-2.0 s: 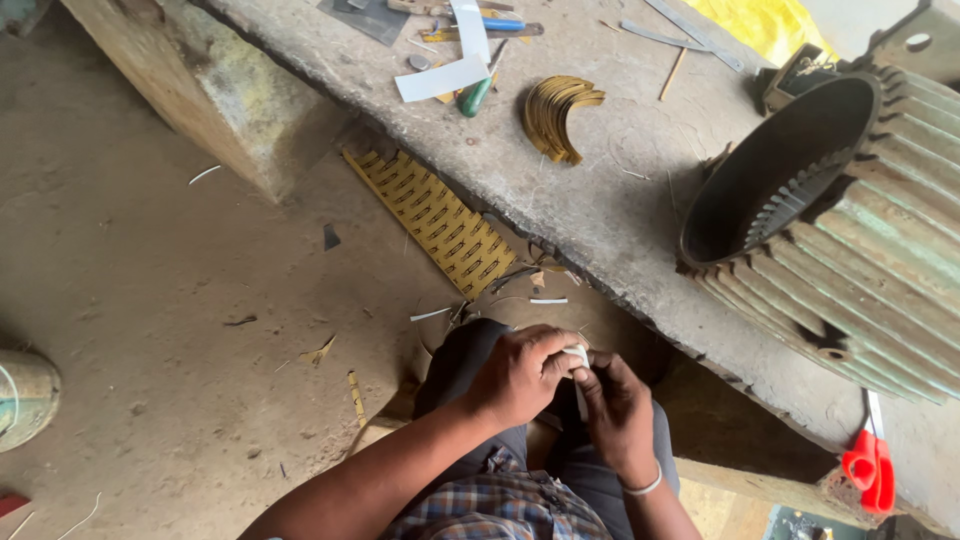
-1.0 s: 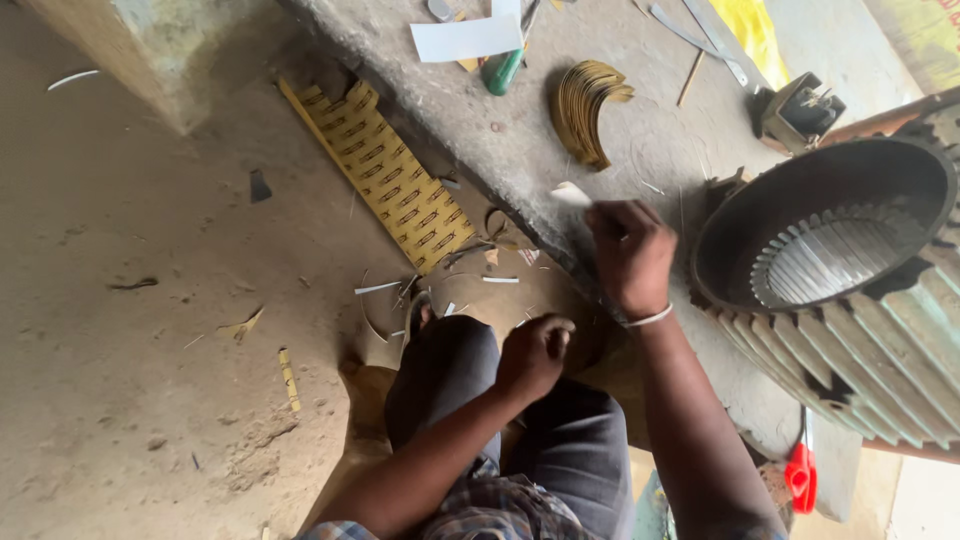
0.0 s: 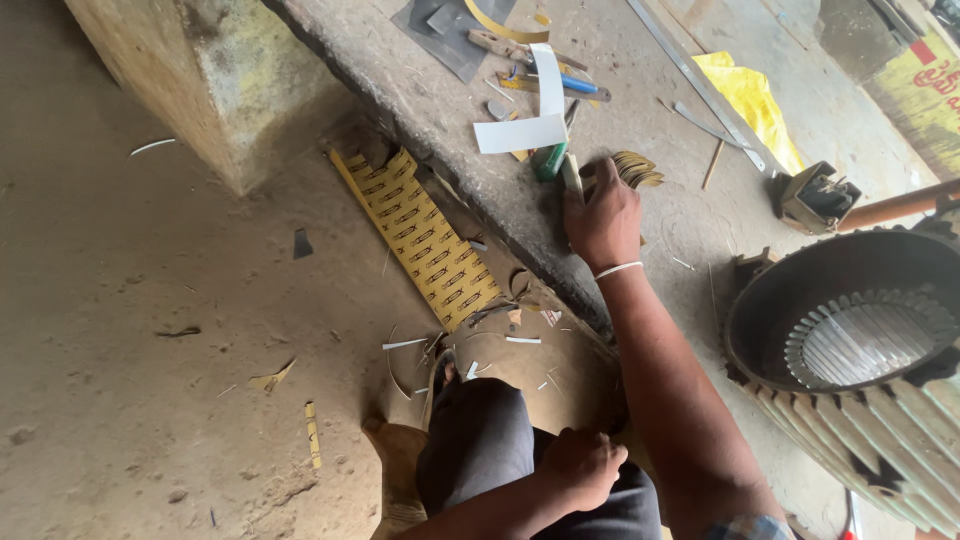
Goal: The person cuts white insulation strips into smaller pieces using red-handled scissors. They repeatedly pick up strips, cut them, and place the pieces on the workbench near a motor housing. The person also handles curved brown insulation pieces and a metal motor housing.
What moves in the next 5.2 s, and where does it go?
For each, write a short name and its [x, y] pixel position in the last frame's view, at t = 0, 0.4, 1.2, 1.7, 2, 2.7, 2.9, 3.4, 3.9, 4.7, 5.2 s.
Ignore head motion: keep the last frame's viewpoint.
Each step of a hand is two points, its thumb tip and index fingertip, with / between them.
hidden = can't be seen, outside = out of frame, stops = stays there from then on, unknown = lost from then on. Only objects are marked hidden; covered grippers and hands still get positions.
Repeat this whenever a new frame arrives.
bundle of curved brown insulation pieces: [633, 168] [633, 168] [633, 168] [633, 168] [633, 168] [674, 174] [672, 143] [640, 157] [644, 146] stops
right hand: [573, 188]/[586, 173] [573, 186]/[595, 168] [598, 250]/[615, 221] [592, 254]/[617, 215] [665, 182]/[647, 117] [666, 165]/[672, 159] [668, 149]/[672, 134] [641, 159]/[657, 129] [599, 195]/[613, 172] [586, 198]/[598, 166] [581, 178]/[595, 158]

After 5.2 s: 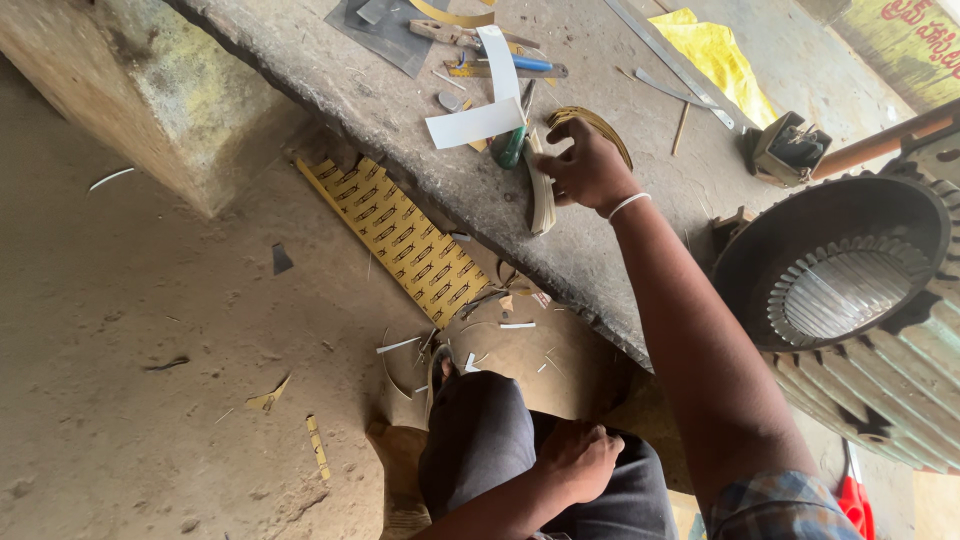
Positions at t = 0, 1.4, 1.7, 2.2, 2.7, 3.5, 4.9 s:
bundle of narrow white insulation strips: [542, 185] [624, 443] [619, 442] [617, 434] [621, 428] [621, 447] [629, 443]
left hand: [608, 454]/[606, 453] [624, 388]/[628, 404] [615, 401]/[620, 393] [613, 400]/[615, 377] [603, 377]/[610, 357] [629, 423]/[635, 376] [639, 435]/[638, 401]
right hand: [540, 163]/[553, 140] [634, 427]/[614, 419] [619, 437]/[610, 423] [620, 428]/[613, 417] [623, 422]/[613, 405] [626, 443]/[620, 398] [639, 472]/[639, 457]

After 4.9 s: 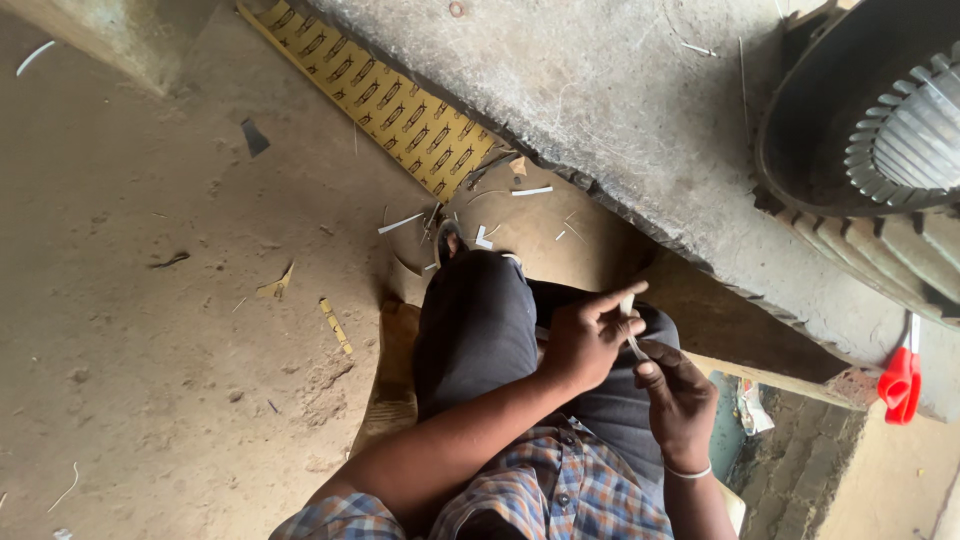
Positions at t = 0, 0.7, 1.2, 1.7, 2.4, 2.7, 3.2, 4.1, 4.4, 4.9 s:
bundle of narrow white insulation strips: [631, 330] [613, 368] [626, 327] [621, 296] [633, 310] [634, 308] [639, 301] [650, 414] [653, 427] [645, 433]
left hand: [642, 324]/[643, 284] [611, 387]/[640, 360] [636, 320]/[619, 294] [627, 302]/[626, 286] [629, 299]/[639, 282] [639, 313]/[647, 290] [630, 312]/[636, 293] [659, 409]/[664, 399] [666, 430]/[668, 415] [662, 435]/[662, 417]
right hand: [640, 362]/[642, 345] [610, 407]/[603, 390] [640, 357]/[647, 345] [635, 329]/[644, 322] [634, 354]/[664, 317] [632, 347]/[644, 320] [661, 336]/[682, 301] [675, 442]/[751, 334] [696, 450]/[740, 362] [660, 447]/[669, 373]

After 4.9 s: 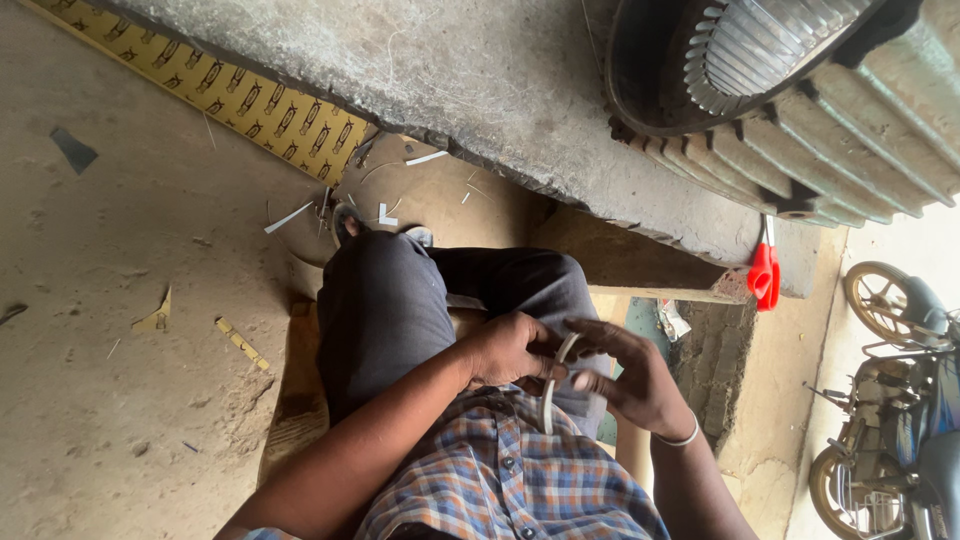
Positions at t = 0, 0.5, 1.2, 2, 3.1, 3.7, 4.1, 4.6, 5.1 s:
bundle of narrow white insulation strips: [552, 381] [541, 282] [538, 271] [534, 292] [500, 246] [524, 112] outside outside outside
left hand: [567, 379]/[567, 361] [549, 299]/[547, 277] [545, 293]/[542, 274] [523, 290]/[536, 264] [516, 249]/[512, 238] [446, 211]/[484, 218] [472, 231]/[489, 245] stops
right hand: [565, 392]/[563, 319] [545, 322]/[548, 280] [537, 316]/[536, 287] [547, 293]/[530, 282] [525, 300]/[531, 279] [525, 146]/[542, 132] outside outside outside

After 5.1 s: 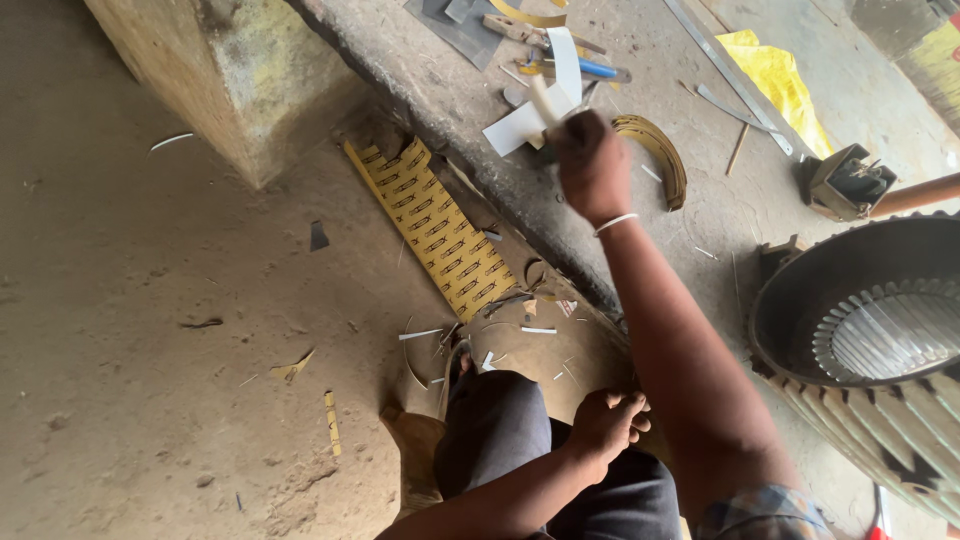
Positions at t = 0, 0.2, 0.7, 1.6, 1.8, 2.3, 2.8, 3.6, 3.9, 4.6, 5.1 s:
bundle of narrow white insulation strips: [550, 114] [611, 105] [594, 102] [598, 134] [591, 130] [570, 138] [576, 138] [564, 149] stops
wide white insulation strip: [566, 62] [566, 62] [566, 62] [566, 62] [566, 62] [566, 62] [566, 62] [566, 62] [566, 62] [567, 56] [443, 19]
left hand: [641, 396]/[647, 413] [642, 396]/[650, 409] [640, 387]/[648, 404] [642, 392]/[649, 407] [643, 392]/[650, 407] [641, 394]/[644, 406] [641, 396]/[645, 410] [641, 401]/[646, 414] [642, 392]/[648, 407] [630, 382]/[636, 395] [632, 385]/[638, 398]
right hand: [561, 134]/[568, 135] [615, 121]/[622, 124] [596, 107]/[605, 111] [596, 130]/[600, 136] [590, 136]/[592, 141] [570, 150]/[584, 131] [563, 148]/[595, 127] [576, 136]/[613, 127] [606, 84]/[609, 81] [560, 61]/[586, 27] [577, 85]/[560, 83]

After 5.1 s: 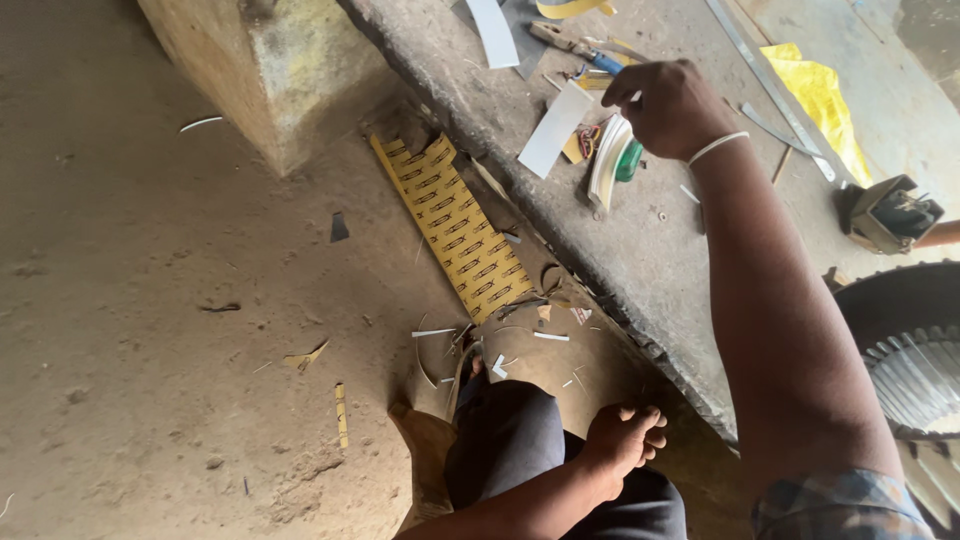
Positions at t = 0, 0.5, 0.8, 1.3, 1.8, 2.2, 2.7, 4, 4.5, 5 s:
wide white insulation strip: [555, 129] [554, 131] [534, 108] stops
pliers with a blue grip: [586, 52] [586, 52] [586, 52] [586, 52] [586, 52] [586, 52] [557, 34] [596, 106] stops
left hand: [656, 413]/[661, 426] [656, 414]/[662, 428] [655, 412]/[662, 426] [655, 412]/[660, 427] [655, 413]/[662, 428] [655, 414]/[661, 427] [644, 397]/[650, 412] [650, 404]/[656, 418] stops
right hand: [627, 104]/[609, 100] [585, 145]/[584, 123] [583, 96]/[579, 79] [591, 121]/[586, 98] [599, 83]/[596, 75] [631, 87]/[619, 76] [574, 57]/[557, 18] [629, 147]/[613, 113] [613, 141]/[611, 117] [620, 149]/[618, 123]

